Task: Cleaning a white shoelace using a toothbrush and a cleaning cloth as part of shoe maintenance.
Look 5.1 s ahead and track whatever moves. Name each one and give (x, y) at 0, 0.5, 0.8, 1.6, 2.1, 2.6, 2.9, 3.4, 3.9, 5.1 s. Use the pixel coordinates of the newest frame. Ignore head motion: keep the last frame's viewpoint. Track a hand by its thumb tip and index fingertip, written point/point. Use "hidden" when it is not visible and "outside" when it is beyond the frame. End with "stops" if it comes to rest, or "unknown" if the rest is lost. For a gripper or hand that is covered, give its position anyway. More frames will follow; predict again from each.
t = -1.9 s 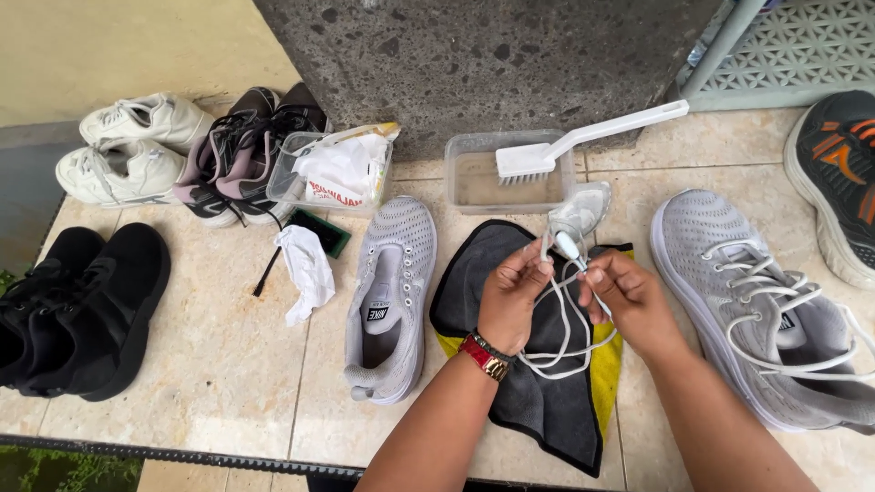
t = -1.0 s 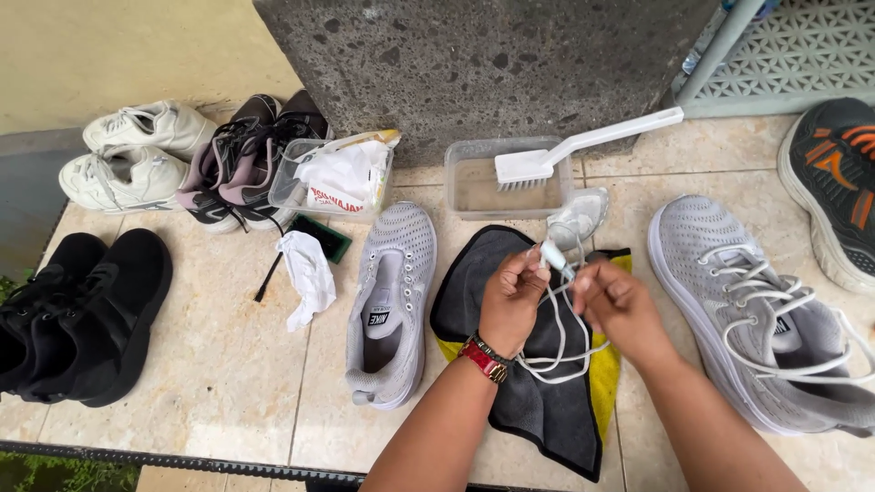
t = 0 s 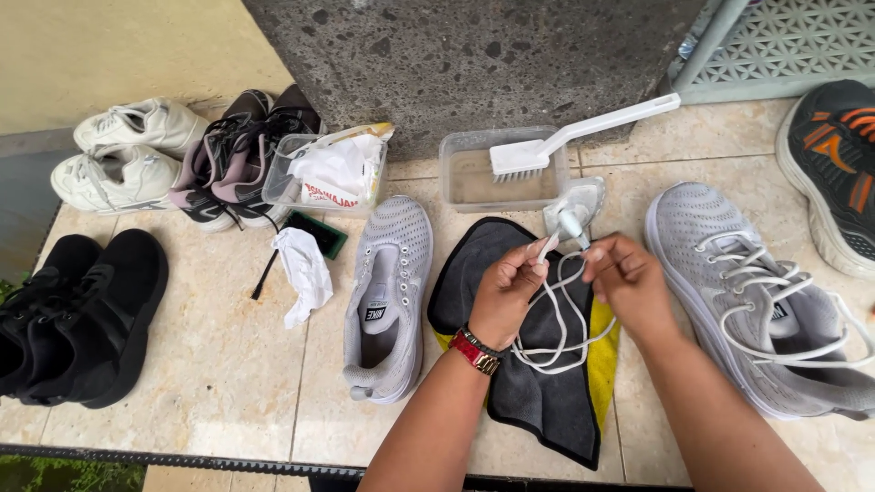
white shoelace: (559, 317) (538, 302) (543, 305) (554, 303) (551, 306) (551, 303) stops
white and dark blue toothbrush: (591, 256) (624, 254) (606, 259) (605, 270) (574, 283) (573, 284) (576, 282) (574, 285) (575, 283) (582, 277)
left hand: (547, 263)/(548, 241) (500, 245)/(502, 238) (506, 254)/(507, 246) (562, 268)/(559, 252) (519, 245)/(519, 242) (504, 244)/(519, 245) (497, 242)/(517, 245) (508, 242)/(526, 246) (509, 243)/(528, 245) (497, 243)/(517, 249)
right hand: (598, 250)/(588, 258) (589, 251)/(597, 224) (565, 257)/(567, 238) (561, 274)/(566, 258) (577, 273)/(572, 271) (573, 280)/(572, 287) (576, 280)/(575, 287) (574, 283)/(570, 287) (574, 281)/(572, 286) (582, 278)/(579, 282)

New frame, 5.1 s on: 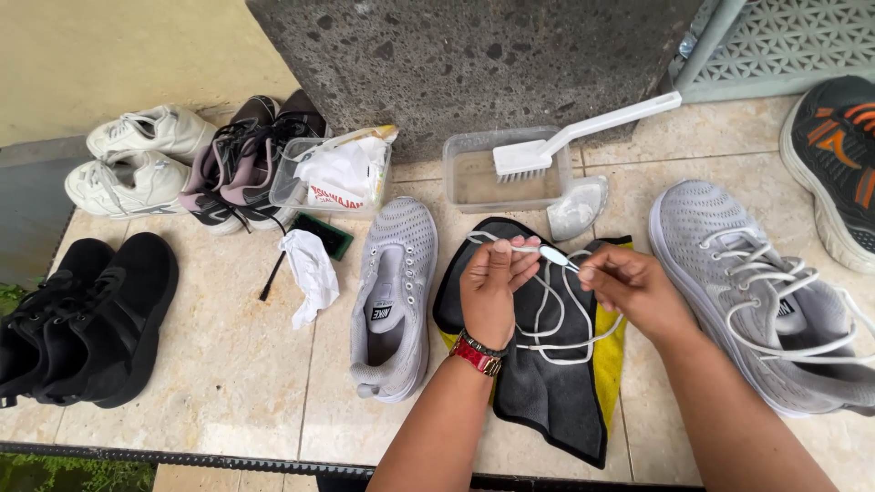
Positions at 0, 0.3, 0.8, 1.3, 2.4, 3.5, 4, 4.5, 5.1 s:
white and dark blue toothbrush: (585, 275) (585, 276) (570, 287) (586, 278) (585, 279) (607, 271) (608, 272) (604, 272) (581, 272)
left hand: (500, 242)/(520, 248) (497, 244)/(518, 248) (503, 245)/(528, 248) (491, 242)/(513, 249) (492, 245)/(512, 253) (535, 252)/(535, 249) (502, 240)/(506, 235) (554, 257)/(557, 243) (503, 240)/(519, 229)
right hand: (585, 276)/(582, 279) (584, 275)/(582, 280) (565, 288)/(563, 288) (585, 280)/(583, 284) (585, 284)/(581, 284) (575, 265)/(571, 268) (570, 276)/(574, 260) (579, 263)/(573, 267) (582, 273)/(579, 274)

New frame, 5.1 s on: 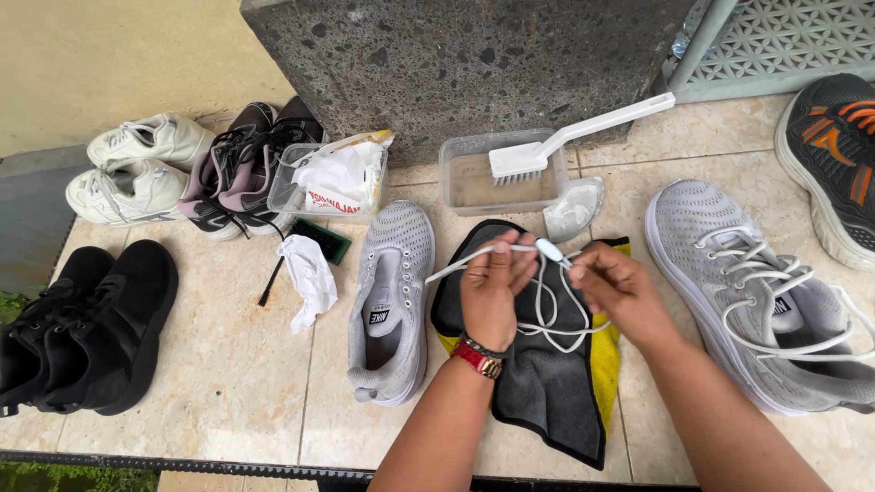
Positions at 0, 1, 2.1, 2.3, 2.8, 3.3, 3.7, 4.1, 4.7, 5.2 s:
white shoelace: (540, 288) (554, 296) (555, 298) (564, 287) (564, 288) (561, 298) (560, 279) (563, 279) (558, 288) (549, 292)
white and dark blue toothbrush: (577, 273) (603, 271) (582, 275) (585, 274) (589, 272) (580, 279) (603, 267) (619, 256) (597, 259) (590, 294)
left hand: (499, 243)/(515, 231) (538, 254)/(557, 249) (513, 253)/(531, 240) (512, 254)/(530, 238) (510, 254)/(528, 239) (520, 257)/(536, 237) (504, 252)/(511, 234) (513, 246)/(509, 245) (504, 238)/(503, 235) (496, 236)/(494, 236)
right hand: (578, 274)/(575, 276) (574, 275)/(573, 268) (582, 270)/(574, 281) (585, 265)/(578, 276) (591, 265)/(582, 275) (578, 272)/(571, 279) (602, 256)/(593, 264) (610, 252)/(612, 237) (589, 257)/(586, 243) (595, 301)/(584, 279)

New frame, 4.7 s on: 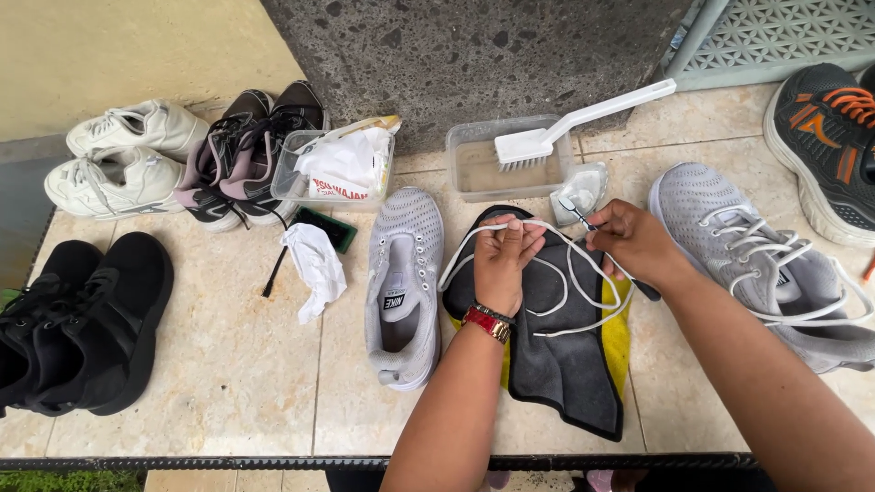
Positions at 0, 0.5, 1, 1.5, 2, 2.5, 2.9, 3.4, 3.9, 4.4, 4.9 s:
white shoelace: (565, 271) (556, 274) (558, 277) (553, 276) (562, 276) (561, 275) (564, 268) (554, 263) (542, 246) (552, 256) (555, 254)
white and dark blue toothbrush: (602, 242) (598, 274) (585, 283) (578, 270) (589, 269) (574, 261) (582, 258) (574, 204) (525, 163) (594, 202) (602, 277)
left hand: (512, 223)/(510, 220) (504, 221)/(502, 221) (509, 221)/(512, 225) (517, 228)/(514, 233) (504, 227)/(504, 235) (512, 231)/(512, 237) (498, 231)/(501, 238) (493, 226)/(496, 233) (482, 228)/(490, 231) (487, 225)/(499, 229) (535, 240)/(531, 234)
right hand: (594, 239)/(590, 227) (603, 280)/(591, 260) (591, 294)/(578, 270) (578, 283)/(568, 255) (589, 280)/(581, 253) (574, 272)/(564, 246) (585, 269)/(577, 246) (578, 211)/(568, 180) (530, 169)/(521, 159) (598, 210)/(579, 208) (602, 259)/(592, 240)

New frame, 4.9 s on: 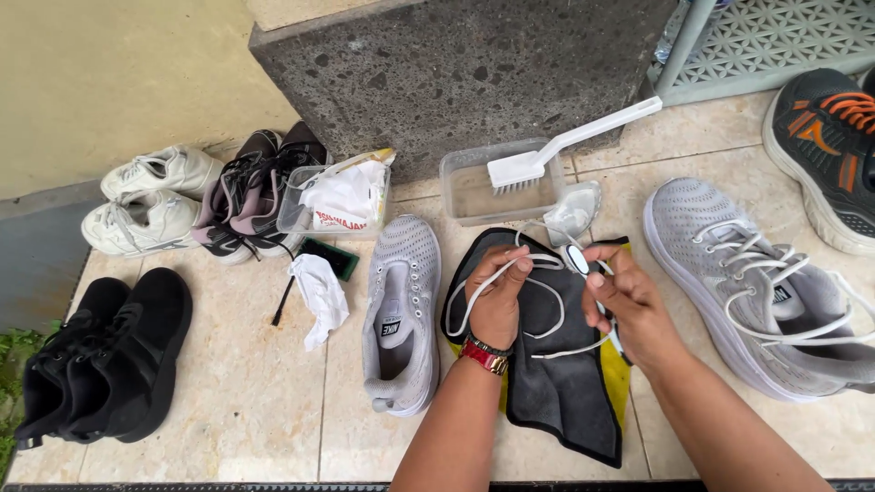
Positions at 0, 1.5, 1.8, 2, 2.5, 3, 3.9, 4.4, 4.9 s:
white and dark blue toothbrush: (596, 294) (599, 290) (600, 286) (598, 287) (593, 293) (612, 286) (600, 298) (597, 296) (605, 302)
left hand: (526, 260)/(523, 254) (513, 252)/(513, 245) (523, 256)/(524, 249) (517, 255)/(517, 249) (537, 261)/(537, 256) (485, 250)/(491, 247) (510, 258)/(513, 256) (538, 264)/(536, 259) (504, 256)/(506, 252)
right hand: (594, 276)/(585, 257) (587, 287)/(572, 250) (586, 284)/(571, 258) (584, 289)/(572, 260) (582, 292)/(563, 254) (604, 285)/(586, 261) (586, 296)/(568, 274) (583, 297)/(563, 270) (594, 298)/(574, 275)

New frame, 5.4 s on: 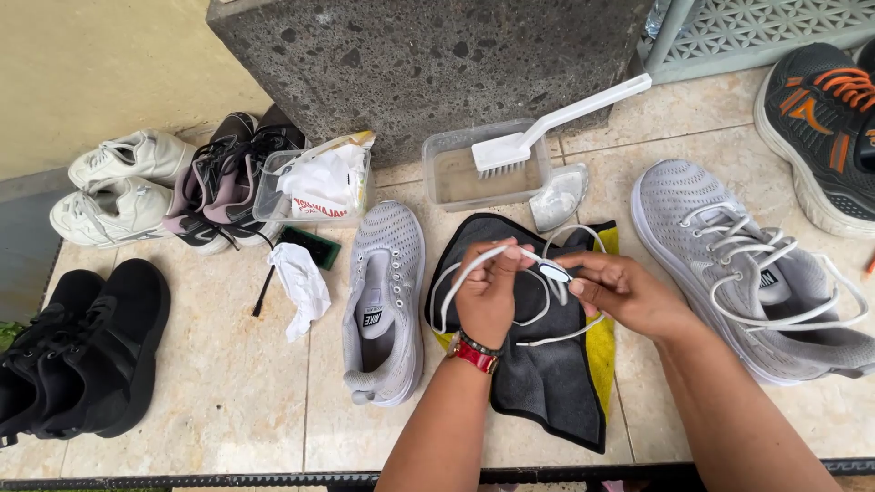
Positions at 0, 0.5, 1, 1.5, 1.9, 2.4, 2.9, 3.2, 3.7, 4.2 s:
white shoelace: (529, 260) (534, 256) (528, 252) (527, 263) (528, 256) (529, 260) (529, 256) (529, 239) (540, 252) (537, 252)
white and dark blue toothbrush: (585, 286) (586, 283) (589, 286) (599, 281) (591, 285) (598, 283) (606, 286) (623, 266) (613, 286) (602, 284)
left hand: (516, 248)/(515, 244) (500, 244)/(505, 239) (493, 237)/(495, 219) (492, 242)/(492, 241) (507, 246)/(507, 238) (501, 245)/(503, 243) (429, 238)/(433, 231) (411, 242)/(414, 234) (569, 297)/(530, 218) (510, 250)/(514, 236)
right hand: (569, 283)/(552, 260) (573, 282)/(551, 258) (577, 285)/(559, 266) (584, 282)/(563, 239) (578, 285)/(558, 256) (585, 285)/(563, 246) (592, 289)/(572, 266) (616, 259)/(597, 237) (601, 283)/(574, 238) (590, 283)/(565, 262)

